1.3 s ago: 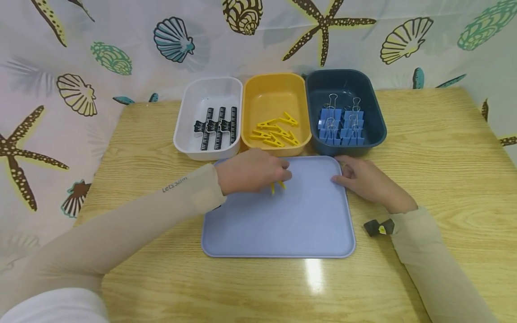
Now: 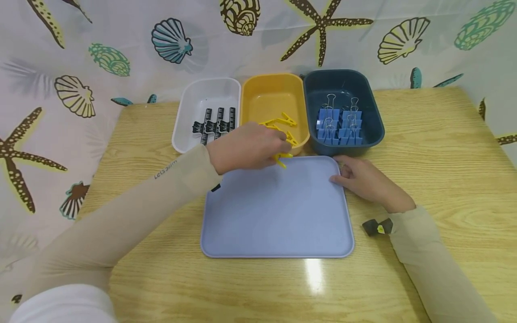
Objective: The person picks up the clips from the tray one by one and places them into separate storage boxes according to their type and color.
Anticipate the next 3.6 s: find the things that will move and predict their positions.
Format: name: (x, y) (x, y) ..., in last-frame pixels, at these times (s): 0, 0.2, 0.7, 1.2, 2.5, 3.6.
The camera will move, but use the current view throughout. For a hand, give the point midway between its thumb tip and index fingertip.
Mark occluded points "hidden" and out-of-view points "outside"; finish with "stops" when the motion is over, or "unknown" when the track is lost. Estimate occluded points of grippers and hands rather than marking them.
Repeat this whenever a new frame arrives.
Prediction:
yellow clothespin: (281, 160) (283, 155) (284, 141) (282, 131) (269, 114) hidden
left hand: (282, 159) (282, 155) (283, 143) (280, 136) (269, 120) unknown

